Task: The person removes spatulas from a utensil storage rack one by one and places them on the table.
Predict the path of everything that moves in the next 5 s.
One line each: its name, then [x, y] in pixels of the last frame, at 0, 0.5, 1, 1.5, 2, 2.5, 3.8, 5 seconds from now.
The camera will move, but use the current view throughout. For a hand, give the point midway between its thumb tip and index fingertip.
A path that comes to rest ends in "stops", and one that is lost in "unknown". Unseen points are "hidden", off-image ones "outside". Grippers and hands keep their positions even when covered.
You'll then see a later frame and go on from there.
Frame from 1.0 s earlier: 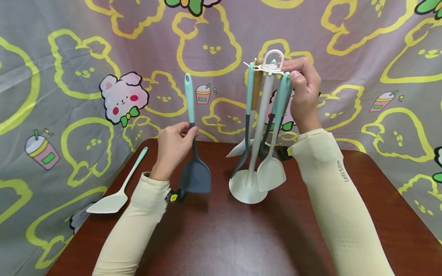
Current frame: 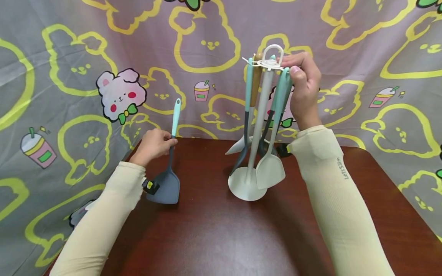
dark gray spatula with mint handle: [170, 164] [159, 171] [153, 179] [152, 182] [152, 182] [152, 183] [152, 182] [150, 186]
left hand: [174, 145] [162, 151] [158, 160] [156, 167] [155, 168] [154, 169] [153, 169] [158, 154]

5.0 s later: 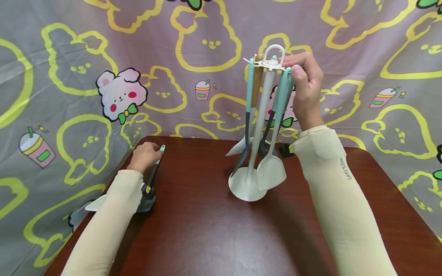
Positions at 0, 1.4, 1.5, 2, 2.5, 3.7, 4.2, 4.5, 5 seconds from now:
left hand: [159, 152] [222, 136] [226, 135] [234, 134] [237, 133] [248, 111] stops

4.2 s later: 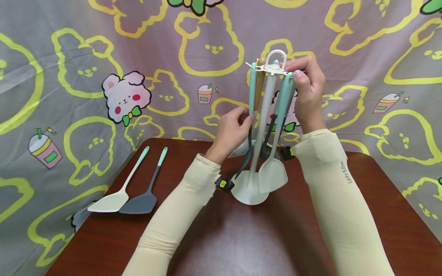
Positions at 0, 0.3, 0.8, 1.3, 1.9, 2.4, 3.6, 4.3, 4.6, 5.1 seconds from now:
dark gray spatula with mint handle: [250, 126] [248, 127] [248, 128] [247, 128] [245, 128] [245, 127] [242, 126] stops
left hand: [253, 117] [252, 118] [251, 118] [251, 117] [250, 117] [250, 114] [248, 113] [246, 113] stops

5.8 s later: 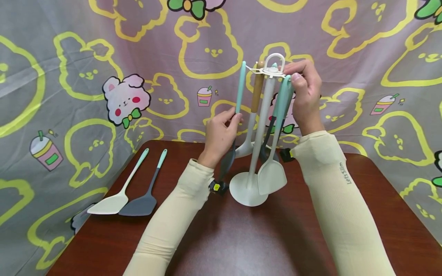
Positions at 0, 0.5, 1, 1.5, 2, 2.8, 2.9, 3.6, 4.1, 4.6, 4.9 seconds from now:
dark gray spatula with mint handle: [235, 127] [230, 132] [226, 137] [216, 139] [205, 149] [189, 164] [188, 166] [181, 178] [178, 185] stops
left hand: [242, 115] [237, 115] [233, 117] [222, 115] [209, 122] [193, 140] [192, 142] [185, 158] [183, 165] [184, 168] [182, 170]

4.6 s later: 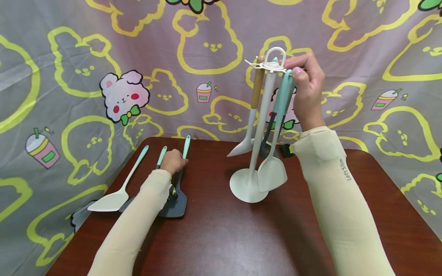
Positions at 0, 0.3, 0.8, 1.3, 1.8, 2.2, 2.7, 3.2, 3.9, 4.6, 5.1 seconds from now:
left hand: [184, 165] [181, 167] [179, 168] [179, 168] [180, 169] [182, 162] [193, 154] [199, 150] [202, 145] [216, 143] [217, 149]

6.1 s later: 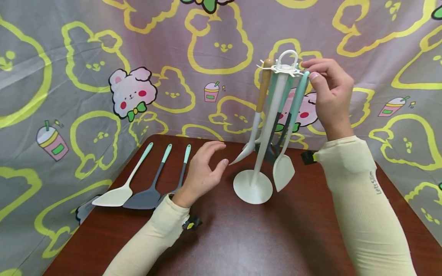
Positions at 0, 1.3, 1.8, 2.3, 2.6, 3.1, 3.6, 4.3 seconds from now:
left hand: [226, 153] [230, 158] [234, 159] [234, 159] [234, 156] [233, 142] [239, 130] [252, 112]
right hand: [310, 72] [302, 70] stops

